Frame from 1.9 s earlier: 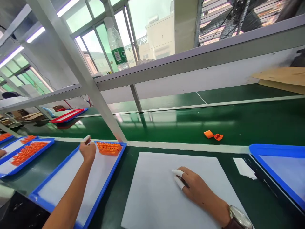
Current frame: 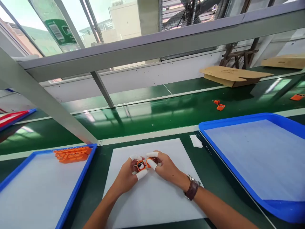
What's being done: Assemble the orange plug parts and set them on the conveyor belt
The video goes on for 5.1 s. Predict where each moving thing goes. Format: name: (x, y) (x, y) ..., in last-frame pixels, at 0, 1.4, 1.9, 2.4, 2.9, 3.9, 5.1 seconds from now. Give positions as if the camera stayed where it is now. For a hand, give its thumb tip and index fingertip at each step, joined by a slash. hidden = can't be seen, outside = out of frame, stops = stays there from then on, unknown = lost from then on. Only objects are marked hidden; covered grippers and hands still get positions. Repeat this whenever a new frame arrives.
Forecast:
orange plug: (143, 165) (126, 156) (128, 157) (133, 157) (132, 154) (131, 163) (35, 168)
left hand: (145, 170)/(143, 160) (138, 161)/(140, 157) (141, 164)/(142, 160) (143, 168)/(145, 159) (142, 168)/(144, 161) (145, 169)/(145, 157) (47, 160)/(39, 157)
right hand: (150, 162)/(145, 157) (146, 168)/(142, 161) (146, 166)/(143, 160) (148, 166)/(145, 161) (149, 166)/(145, 162) (150, 158)/(147, 160) (152, 164)/(148, 165)

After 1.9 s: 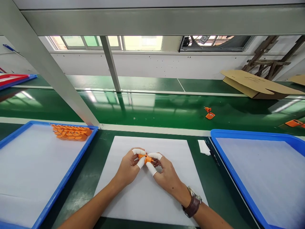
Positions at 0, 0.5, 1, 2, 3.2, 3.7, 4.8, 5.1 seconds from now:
orange plug: (146, 158) (149, 160) (148, 159) (149, 160) (30, 140) hidden hidden hidden
orange plug: (210, 114) (210, 114) (210, 114) (210, 114) (210, 114) (210, 114) (164, 165) (157, 163)
left hand: (145, 159)/(146, 155) (145, 163)/(150, 155) (144, 163)/(148, 156) (148, 165)/(150, 152) (42, 133)/(34, 128) (153, 124)/(150, 118) (145, 156)/(148, 148) (145, 157)/(148, 152)
right hand: (150, 163)/(148, 156) (152, 162)/(149, 157) (153, 163)/(149, 158) (155, 155)/(152, 156) (155, 161)/(150, 160) (159, 160)/(152, 159) (153, 158)/(152, 150) (152, 162)/(150, 155)

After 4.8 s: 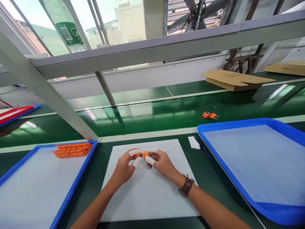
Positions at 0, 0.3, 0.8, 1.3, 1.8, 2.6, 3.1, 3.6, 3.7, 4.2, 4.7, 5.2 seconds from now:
orange plug: (142, 156) (139, 157) (139, 152) (139, 150) (138, 148) (119, 151) (25, 162) (34, 163) hidden hidden hidden hidden
orange plug: (210, 116) (210, 116) (210, 116) (210, 116) (210, 116) (210, 116) (210, 116) (210, 116) (210, 116) (210, 116) (171, 121) (158, 157)
left hand: (139, 159)/(141, 152) (139, 160)/(142, 155) (142, 164)/(143, 154) (142, 164)/(144, 155) (142, 162)/(141, 153) (128, 155)/(126, 146) (41, 154)/(34, 156) (40, 152)/(35, 152) (50, 144)/(43, 141) (147, 131)/(145, 122) (157, 127)/(155, 121) (142, 160)/(146, 153)
right hand: (145, 158)/(144, 153) (145, 163)/(143, 157) (147, 161)/(144, 156) (146, 161)/(145, 159) (150, 150)/(146, 153) (146, 161)/(143, 159) (147, 164)/(142, 162) (147, 163)/(142, 162) (148, 162)/(142, 161) (150, 162)/(145, 161) (152, 162)/(149, 163) (153, 147)/(148, 157)

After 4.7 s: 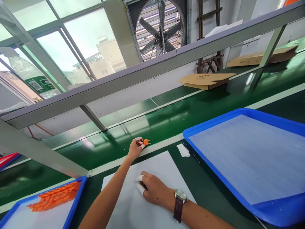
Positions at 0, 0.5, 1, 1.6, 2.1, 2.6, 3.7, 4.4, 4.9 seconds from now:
orange plug: (143, 142) (127, 187) (118, 192) (118, 189) (125, 185) (126, 187) (125, 186) (129, 192) (129, 191)
left hand: (146, 145)/(142, 139) (131, 189)/(134, 179) (130, 190)/(130, 185) (130, 191)/(131, 184) (133, 195)/(132, 180) (134, 193)/(135, 184) (133, 192)/(131, 181) (132, 195)/(134, 186) (133, 195)/(134, 187)
right hand: (145, 188)/(141, 190) (139, 171)/(137, 184) (135, 191)/(129, 182) (134, 190)/(131, 182) (138, 186)/(135, 179) (138, 189)/(135, 186) (134, 190)/(133, 185) (137, 189)/(134, 184) (137, 190)/(133, 188)

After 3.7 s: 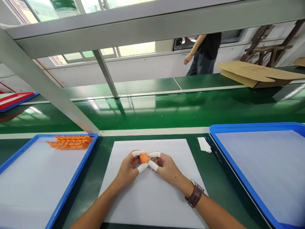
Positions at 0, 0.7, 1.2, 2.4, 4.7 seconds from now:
orange plug: (144, 158) (147, 162) (148, 163) (111, 144) (76, 154)
left hand: (147, 164)/(146, 154) (144, 165)/(148, 158) (145, 165)/(148, 160) (107, 148)/(99, 139) (148, 163)/(146, 166)
right hand: (149, 162)/(147, 157) (152, 163)/(149, 157) (151, 163)/(147, 160) (150, 164)/(145, 160) outside

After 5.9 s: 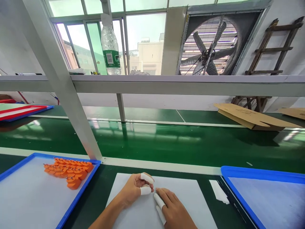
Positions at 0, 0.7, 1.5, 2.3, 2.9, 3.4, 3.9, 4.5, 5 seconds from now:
left hand: (153, 191)/(153, 185) (152, 202)/(162, 203) (160, 210)/(169, 200) (158, 193)/(165, 184) (157, 188)/(164, 182) (160, 194)/(165, 190) (158, 193)/(162, 194) (156, 192)/(157, 192) (158, 197)/(158, 197)
right hand: (168, 208)/(156, 200) (161, 206)/(154, 197) (164, 210)/(154, 201) (163, 208)/(156, 194) (160, 207)/(157, 192) (178, 178)/(178, 179) (173, 167)/(171, 164) (156, 186)/(152, 182) (159, 190)/(152, 185)

